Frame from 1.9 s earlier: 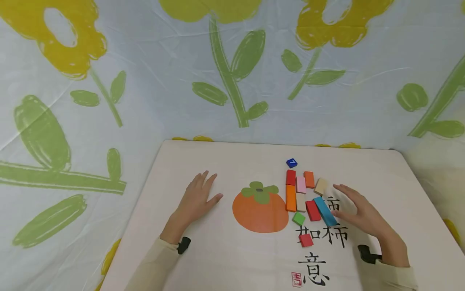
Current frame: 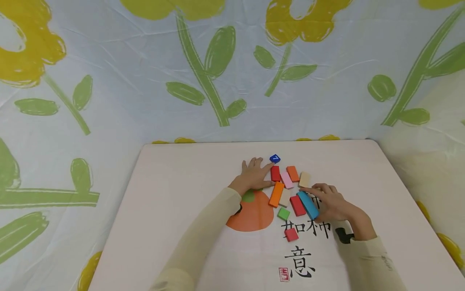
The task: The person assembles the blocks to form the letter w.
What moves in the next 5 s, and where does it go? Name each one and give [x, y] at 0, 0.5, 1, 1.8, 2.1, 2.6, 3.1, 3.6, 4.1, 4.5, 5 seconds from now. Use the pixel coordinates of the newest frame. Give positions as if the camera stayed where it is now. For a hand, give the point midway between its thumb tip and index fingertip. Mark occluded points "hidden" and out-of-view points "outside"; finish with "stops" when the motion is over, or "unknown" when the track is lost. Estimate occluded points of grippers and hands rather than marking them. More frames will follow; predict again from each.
short red block: [275, 173] [272, 174] [251, 175] [207, 180] [194, 180] [188, 179] [182, 178] stops
long light blue block: [307, 205] [309, 203] [293, 197] [252, 193] [242, 195] [232, 194] [216, 195] [200, 193] [190, 196] stops
left hand: [276, 173] [273, 174] [252, 176] [207, 182] [194, 181] unknown
right hand: [309, 206] [310, 204] [294, 199] [253, 194] [243, 195] [233, 196] [217, 195] [201, 193] [190, 196] stops

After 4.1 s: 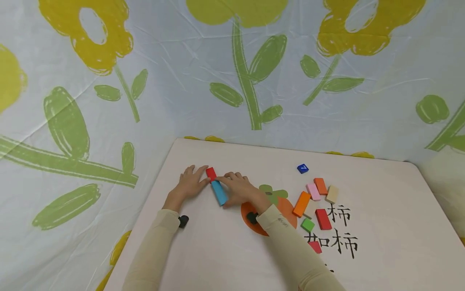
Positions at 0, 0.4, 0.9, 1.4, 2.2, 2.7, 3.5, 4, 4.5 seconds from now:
right hand: [218, 193] [219, 193] [219, 193] [220, 193] [230, 190] [248, 187] [288, 181] [309, 165] [308, 166]

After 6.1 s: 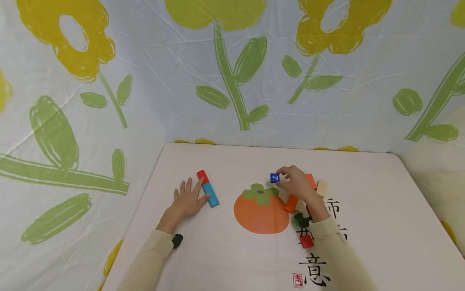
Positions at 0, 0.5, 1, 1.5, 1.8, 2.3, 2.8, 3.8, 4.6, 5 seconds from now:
dark blue number 7 tile: [275, 178] [250, 194] [229, 203] [223, 207] stops
right hand: [277, 181] [253, 197] [231, 207] [225, 211] [225, 211] [225, 211] [225, 212] [272, 207] [317, 210] [317, 213]

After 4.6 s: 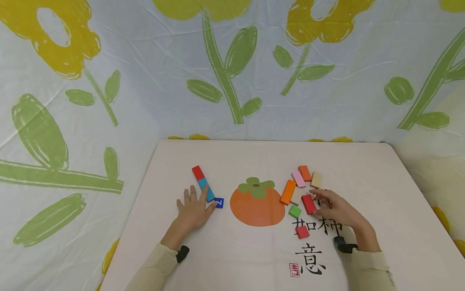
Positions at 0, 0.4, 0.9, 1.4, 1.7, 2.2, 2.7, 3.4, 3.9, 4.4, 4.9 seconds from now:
crimson rectangular block: [309, 205] [309, 204] [309, 204] [300, 200] [284, 197] [258, 191] [239, 188] [230, 190] stops
right hand: [313, 202] [313, 205] [312, 205] [303, 201] [287, 201] [260, 193] [242, 190] [233, 193] stops

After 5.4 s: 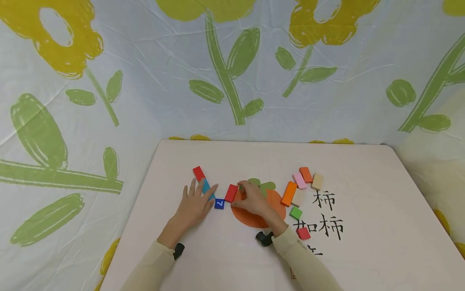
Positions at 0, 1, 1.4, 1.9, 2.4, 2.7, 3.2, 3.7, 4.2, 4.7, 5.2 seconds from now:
light pink block: [299, 181] [299, 181] [299, 181] [299, 179] [299, 180] [300, 180] [300, 177] [286, 176] [265, 174] [250, 175] [240, 177]
left hand: [216, 194] [224, 199] stops
right hand: [235, 194] [281, 187] [301, 179] [304, 180] [303, 182] [303, 181] [303, 178] [289, 177] [268, 176] [253, 176] [243, 178]

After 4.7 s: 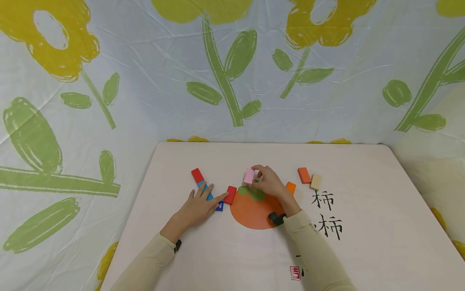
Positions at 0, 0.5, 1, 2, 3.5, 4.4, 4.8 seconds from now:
light pink block: [248, 176] [239, 179] stops
right hand: [251, 178] [242, 180] [238, 181] [237, 181] [283, 195] [300, 218] [300, 218]

